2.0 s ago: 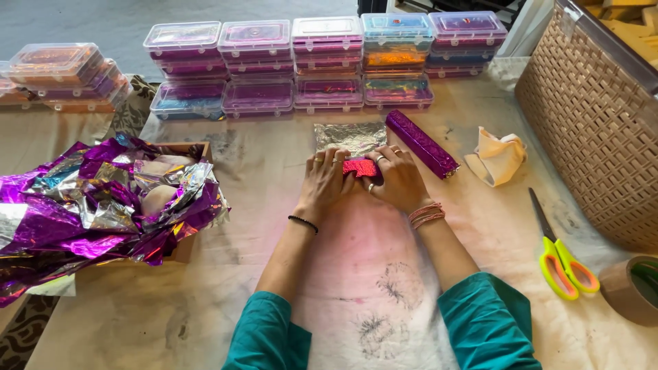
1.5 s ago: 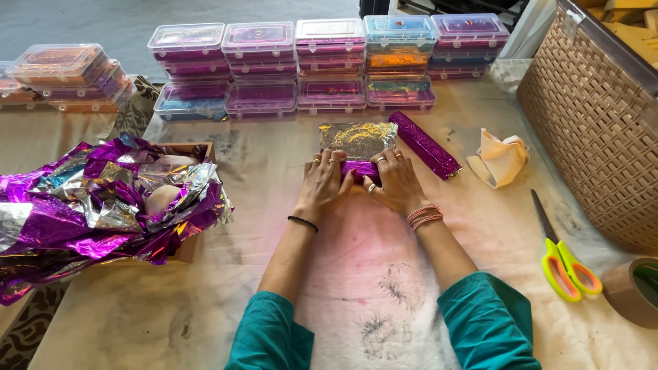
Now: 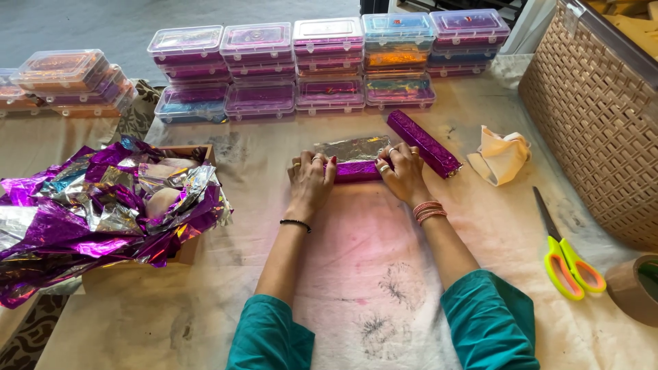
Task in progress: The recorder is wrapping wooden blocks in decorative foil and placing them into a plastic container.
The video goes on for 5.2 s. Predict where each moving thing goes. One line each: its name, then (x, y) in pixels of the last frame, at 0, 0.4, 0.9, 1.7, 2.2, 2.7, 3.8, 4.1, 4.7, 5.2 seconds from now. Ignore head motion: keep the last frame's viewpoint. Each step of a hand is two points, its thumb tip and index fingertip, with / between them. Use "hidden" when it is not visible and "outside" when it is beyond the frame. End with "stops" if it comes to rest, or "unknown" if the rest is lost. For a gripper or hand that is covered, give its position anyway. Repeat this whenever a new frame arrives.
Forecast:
left hand: (333, 162)/(326, 163) (340, 161)/(318, 155) (355, 177)/(357, 160) (358, 179)/(356, 161) (357, 176)/(351, 160) (348, 163)/(317, 137) (337, 164)/(332, 166) (337, 162)/(330, 165) (340, 179)/(338, 150) (338, 173)/(340, 166)
right hand: (380, 163)/(380, 158) (380, 163)/(382, 160) (389, 153)/(397, 145) (389, 156)/(386, 154) (394, 159)/(388, 151) (381, 163)/(380, 150) (376, 165)/(371, 158) (376, 165)/(370, 157) (378, 164)/(373, 157) (386, 171)/(369, 161)

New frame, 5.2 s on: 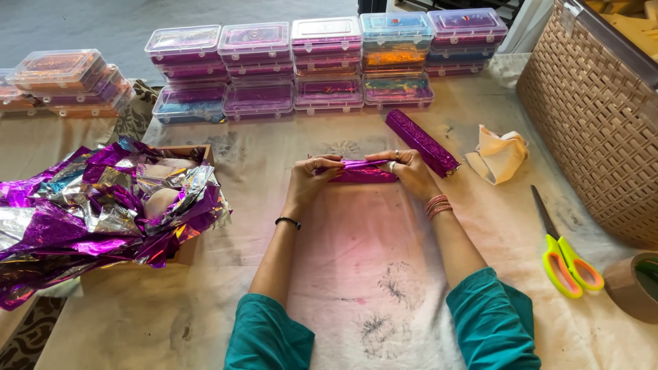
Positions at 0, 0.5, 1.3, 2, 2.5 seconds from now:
purple foil-wrapped block: (358, 172) (356, 171) (359, 168) (354, 166) (354, 146)
left hand: (338, 171)/(340, 163) (334, 164)/(336, 158) (340, 176)/(339, 157) (340, 168)/(334, 156) (334, 157)/(309, 136)
right hand: (386, 168)/(369, 158) (379, 165)/(369, 157) (387, 162)/(375, 157) (370, 179)/(370, 155) (366, 164)/(373, 149)

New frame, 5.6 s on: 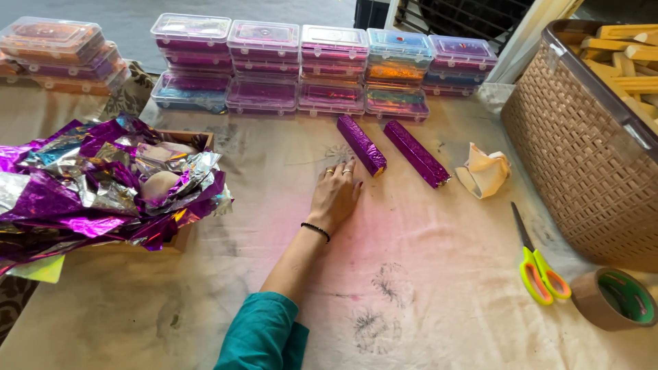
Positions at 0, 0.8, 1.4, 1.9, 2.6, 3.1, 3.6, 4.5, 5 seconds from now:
clear hinged plastic container: hidden (403, 173) (361, 148) (352, 140) (355, 158) (340, 147) (340, 134) (349, 131) (365, 142)
beige cloth: (484, 171) (484, 171) (484, 171) (485, 153) (381, 140) (360, 132) (344, 168) (399, 114) (428, 141)
left hand: (360, 184)/(352, 161) (325, 152)/(334, 145) (344, 168)/(326, 131) (347, 155)/(305, 133) (340, 162)/(306, 136) (338, 162)/(312, 138) (335, 154)/(321, 144) (330, 156)/(328, 154) (337, 158)/(340, 160)

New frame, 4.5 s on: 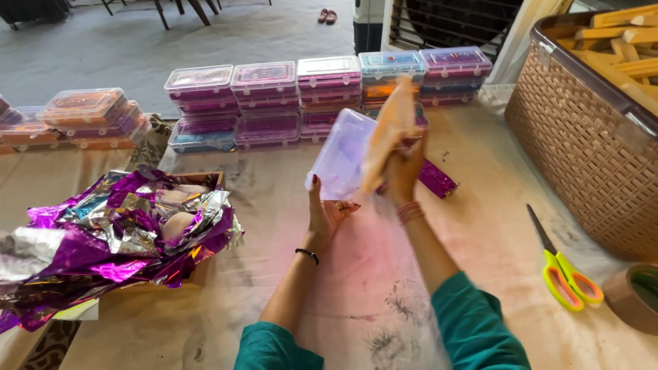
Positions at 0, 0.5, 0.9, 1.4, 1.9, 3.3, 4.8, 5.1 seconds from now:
clear hinged plastic container: (344, 156) (363, 164) (368, 176) (357, 170) (342, 175) (367, 156) (315, 169) (311, 170)
beige cloth: (389, 136) (421, 160) (422, 165) (397, 158) (369, 158) (348, 181) (468, 155) (487, 179)
left hand: (328, 184)/(327, 180) (336, 184)/(341, 185) (345, 190)/(337, 180) (352, 193)/(323, 167) (341, 189)/(315, 166) (365, 215)/(330, 166) (310, 181)/(267, 168) (310, 179)/(267, 171)
right hand: (391, 149)/(402, 134) (356, 178)/(361, 164) (403, 165)/(406, 153) (418, 155)/(411, 144) (394, 159)/(388, 145) (347, 191)/(337, 182) (507, 151)/(502, 141) (456, 155)/(455, 146)

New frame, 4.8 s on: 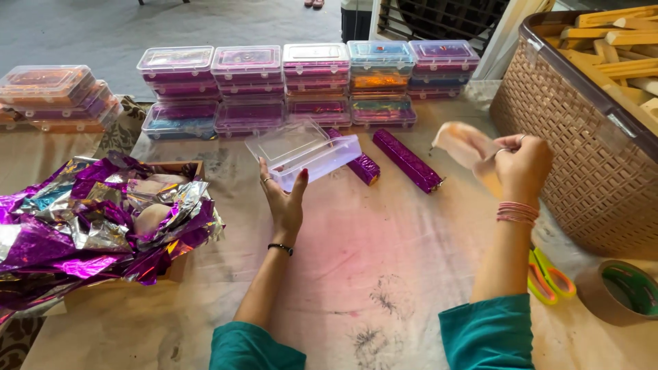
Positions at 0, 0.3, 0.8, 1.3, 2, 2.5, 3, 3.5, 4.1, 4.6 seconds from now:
purple foil-wrapped block: (353, 157) (353, 157) (351, 157) (348, 158) (372, 150) (381, 176) (369, 197) (375, 201) stops
clear hinged plastic container: (311, 160) (307, 161) (302, 160) (303, 161) (306, 160) (359, 186) stops
beige cloth: (470, 151) (487, 176) (488, 174) (488, 174) (488, 174) (488, 174) (488, 174) (488, 174) (488, 174) (500, 178)
left hand: (305, 172)/(260, 157) (305, 170)/(260, 161) (299, 171)/(258, 164) (298, 170)/(260, 164) (301, 172)/(264, 162) (344, 225)/(310, 160) (344, 227)/(326, 168) (346, 223)/(336, 200) (346, 220)/(324, 171) (341, 204)/(316, 165)
right hand: (503, 148)/(499, 138) (452, 150)/(451, 141) (367, 161)/(373, 162) (359, 161)/(365, 161) (389, 153)/(388, 150) (402, 160)/(397, 155) (380, 184)/(373, 182) (383, 189)/(370, 187) (437, 148)/(431, 145) (440, 151)/(450, 156)

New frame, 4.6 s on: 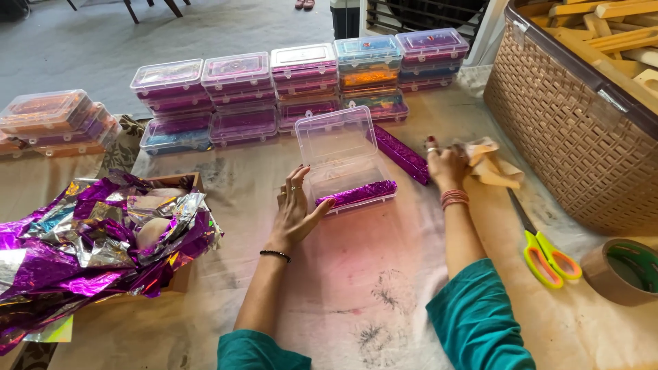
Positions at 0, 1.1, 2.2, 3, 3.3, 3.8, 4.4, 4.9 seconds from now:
purple foil-wrapped block: (401, 154) (392, 156) (388, 137) (358, 185) stops
clear hinged plastic container: (351, 182) (351, 182) (351, 182) (360, 191) stops
beige cloth: (490, 164) (476, 159) stops
left hand: (333, 203)/(306, 167) (332, 199)/(305, 165) (338, 209)/(304, 165) (338, 217)/(313, 163) (339, 219)/(324, 171) (338, 219)/(327, 176) stops
right hand: (432, 142)/(442, 147) (399, 155)/(405, 153) (407, 137)/(401, 137) (367, 178)/(362, 175) (366, 180)/(361, 175) (402, 161)/(399, 160) (397, 179)/(394, 176) (394, 175)/(397, 171)

